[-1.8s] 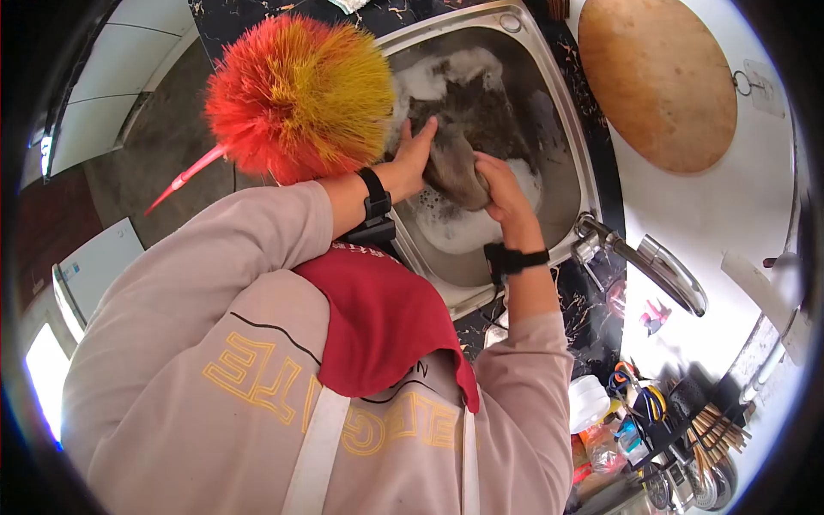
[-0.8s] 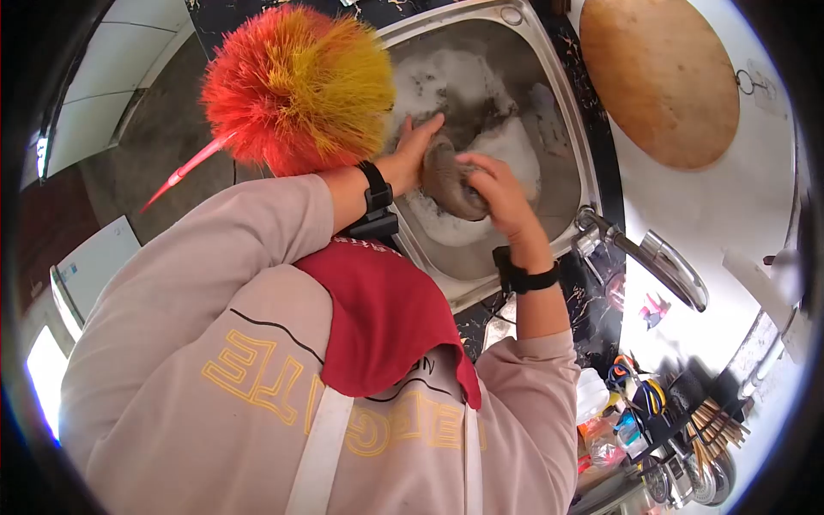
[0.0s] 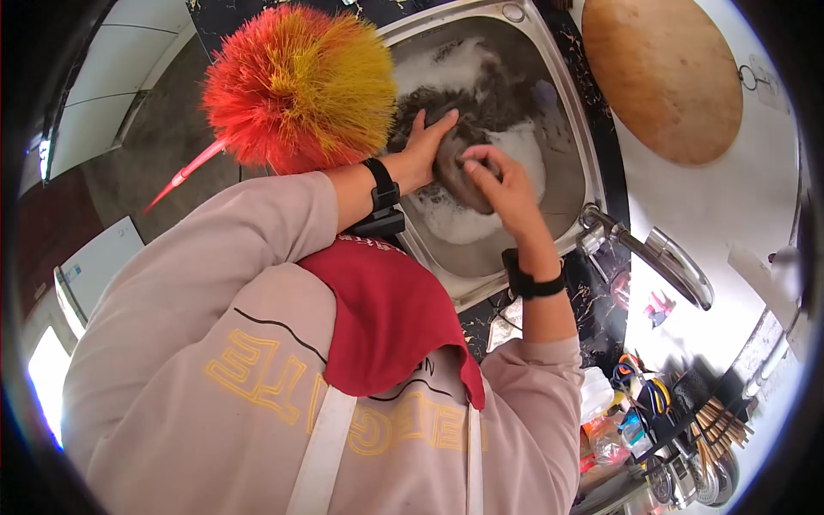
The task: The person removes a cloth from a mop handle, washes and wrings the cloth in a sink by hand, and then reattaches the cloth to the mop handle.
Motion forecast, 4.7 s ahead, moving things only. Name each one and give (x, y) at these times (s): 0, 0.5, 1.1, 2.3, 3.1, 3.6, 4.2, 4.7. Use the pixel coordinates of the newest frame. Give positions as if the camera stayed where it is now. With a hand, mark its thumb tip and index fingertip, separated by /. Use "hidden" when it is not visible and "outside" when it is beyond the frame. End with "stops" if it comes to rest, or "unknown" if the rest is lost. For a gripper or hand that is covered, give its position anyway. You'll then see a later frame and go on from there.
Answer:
grey cloth with blue pattern: (461, 167) (492, 152) (448, 170) (496, 152) (492, 178) (487, 220) (466, 203) (475, 194)
left hand: (457, 117)/(425, 116) (475, 139)/(457, 126) (444, 136)/(458, 148) (466, 179)/(454, 123) (482, 163)/(494, 149) (496, 196)/(507, 198) (480, 167)/(484, 172) (486, 159)/(490, 162)
right hand: (471, 164)/(468, 157) (536, 152)/(534, 152) (468, 141)/(470, 148) (544, 170)/(551, 165) (492, 223)/(468, 205) (533, 222)/(527, 205) (494, 182)/(486, 175) (498, 189)/(517, 186)

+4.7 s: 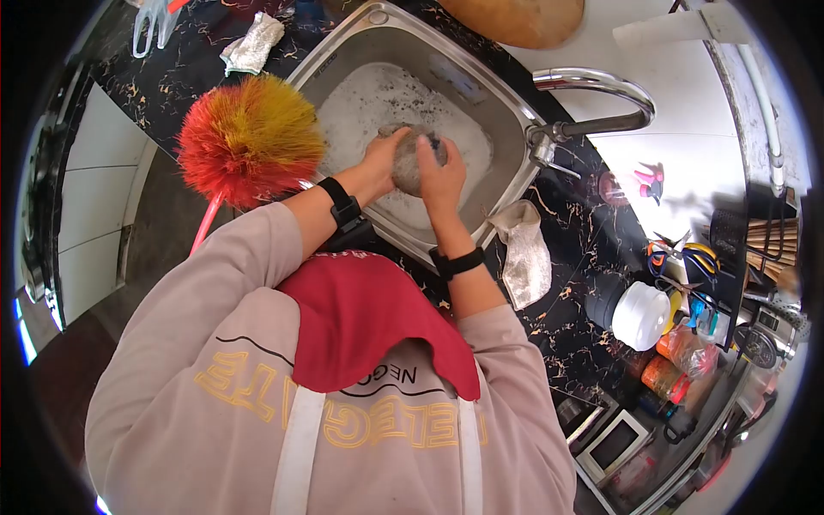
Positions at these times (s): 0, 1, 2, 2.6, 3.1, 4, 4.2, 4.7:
grey cloth with blue pattern: (412, 160) (451, 139) (405, 146) (410, 141) (407, 124) (432, 110) (432, 114) (391, 147)
left hand: (405, 128)/(413, 131) (440, 105)/(444, 109) (403, 116)/(407, 120) (398, 97)/(413, 107) (396, 84)/(412, 93) (438, 71)/(424, 58) (426, 80)/(408, 57) (397, 106)/(416, 118)
right hand: (421, 141)/(441, 136) (550, 176)/(567, 169) (413, 106)/(425, 112) (421, 114)/(424, 110) (420, 114)/(426, 109) (424, 131)/(431, 78) (441, 129)/(457, 90) (387, 127)/(401, 124)

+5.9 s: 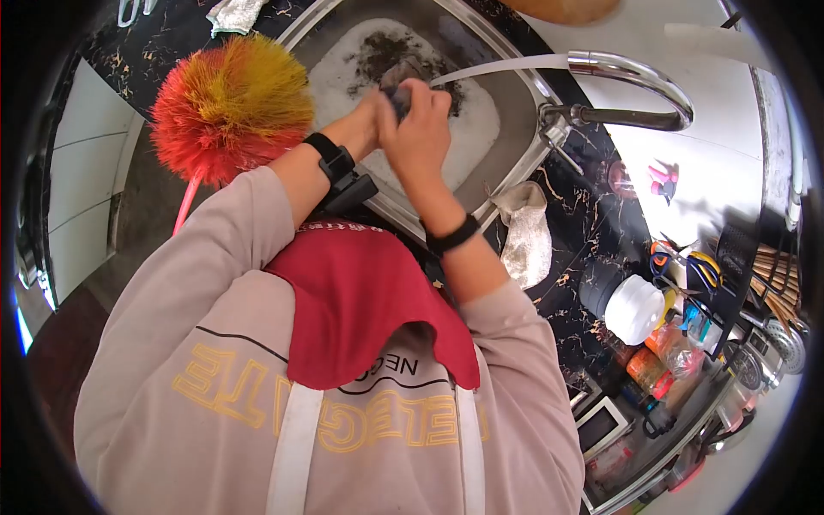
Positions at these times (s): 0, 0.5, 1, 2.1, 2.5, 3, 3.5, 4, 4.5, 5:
grey cloth with blue pattern: (398, 95) (398, 86) (399, 111) (427, 112) (438, 127) (424, 145) (419, 136) (427, 133) (478, 138) (296, 301)
left hand: (406, 80)/(425, 94) (412, 72)/(431, 85) (421, 87)/(438, 98) (423, 68)/(423, 69) (429, 81)/(436, 88) (434, 93)/(451, 107) (441, 119)/(425, 95) (441, 129)/(436, 100) (435, 116)/(428, 70) (176, 109)/(265, 93)
right hand: (388, 103)/(418, 78) (404, 76)/(424, 71) (405, 78)/(423, 78) (570, 142)/(560, 146) (470, 150)/(493, 117) (421, 129)/(456, 109) (451, 110)/(440, 104) (446, 104)/(412, 109) (545, 179)/(551, 131) (338, 449)/(360, 291)

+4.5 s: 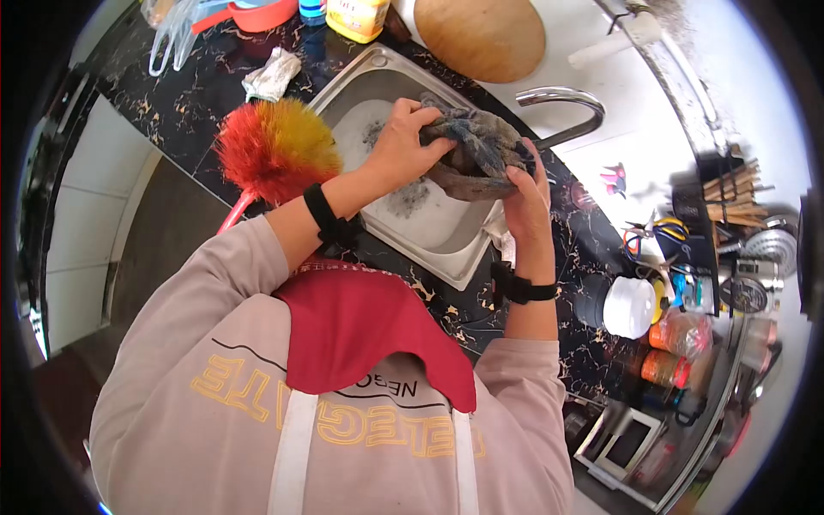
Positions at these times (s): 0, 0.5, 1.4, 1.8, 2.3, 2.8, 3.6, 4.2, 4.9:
grey cloth with blue pattern: (474, 152) (416, 187) (167, 204) (133, 223) (80, 262) (106, 292) hidden (108, 223) (282, 147)
left hand: (447, 142)/(438, 116) (346, 91)/(386, 101) (59, 261)/(67, 220) (88, 191)/(100, 166) (36, 284)/(36, 258) (90, 301)/(69, 241) unknown
right hand: (518, 165)/(515, 142) (476, 195)/(463, 151) (301, 190)/(320, 148) (146, 223)/(131, 218) (143, 230)/(148, 206) (106, 290)/(100, 273) (176, 302)/(179, 245) (273, 242)/(277, 220) (356, 92)/(357, 103)

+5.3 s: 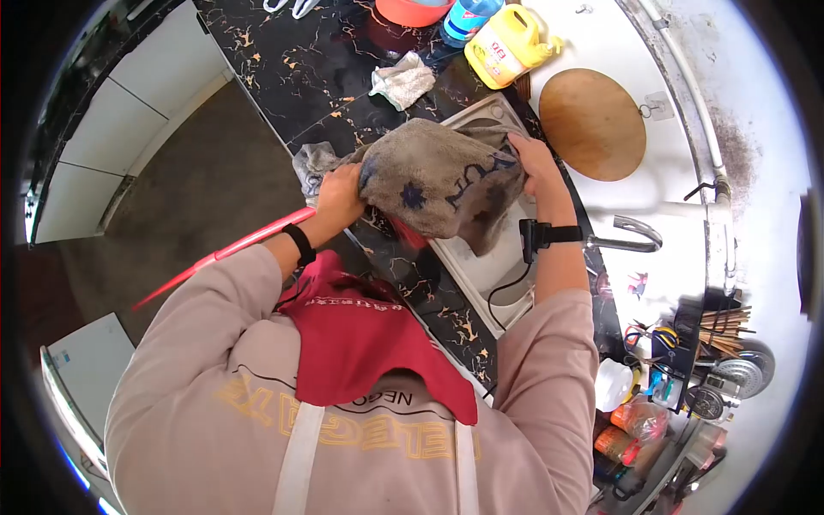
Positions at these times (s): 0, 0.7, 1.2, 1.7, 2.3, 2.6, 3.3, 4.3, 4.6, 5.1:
grey cloth with blue pattern: (438, 180) (193, 16) (177, 32) (226, 64) (216, 84) (235, 76) (221, 146) (215, 102) (311, 106) (347, 116)
red and yellow bristle mop with red handle: (286, 224) (42, 276) (61, 255) (98, 288) hidden hidden hidden (212, 428) (222, 394) (250, 175)
right hand: (510, 132)/(503, 139) (292, 47)/(286, 31) (287, 73)/(313, 42) (228, 230)/(240, 179) (307, 168)/(402, 113) (222, 190)/(253, 97) unknown

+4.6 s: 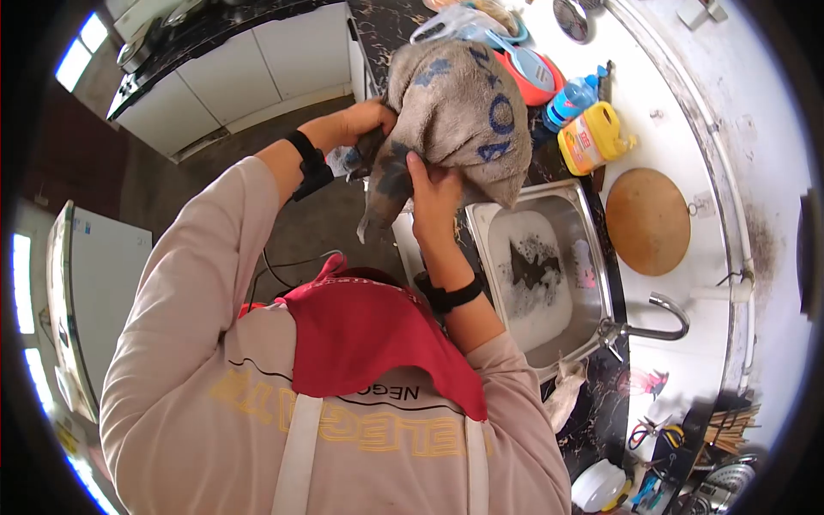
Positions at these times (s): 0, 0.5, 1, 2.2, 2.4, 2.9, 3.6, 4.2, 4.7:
grey cloth with blue pattern: (451, 118) (458, 149) (443, 138) (450, 120) (450, 119) (438, 103) stops
red and yellow bristle mop with red handle: (252, 309) (363, 164) (363, 151) (353, 133) (351, 133) (286, 145) (344, 121) stops
left hand: (389, 125)/(399, 119) (407, 134)/(416, 135) (407, 116)/(409, 122) (404, 129)/(410, 114) (403, 130)/(409, 114) (383, 128)/(385, 122) (384, 96)/(375, 104) (401, 115)/(408, 122) (395, 115)/(401, 110)
right hand: (412, 159)/(429, 147) (435, 154)/(443, 165) (426, 144)/(429, 147) (403, 195)/(400, 176) (407, 182)/(405, 177) (416, 94)/(421, 92) (431, 104)/(434, 106) (432, 123)/(432, 122) (416, 121)/(417, 116)

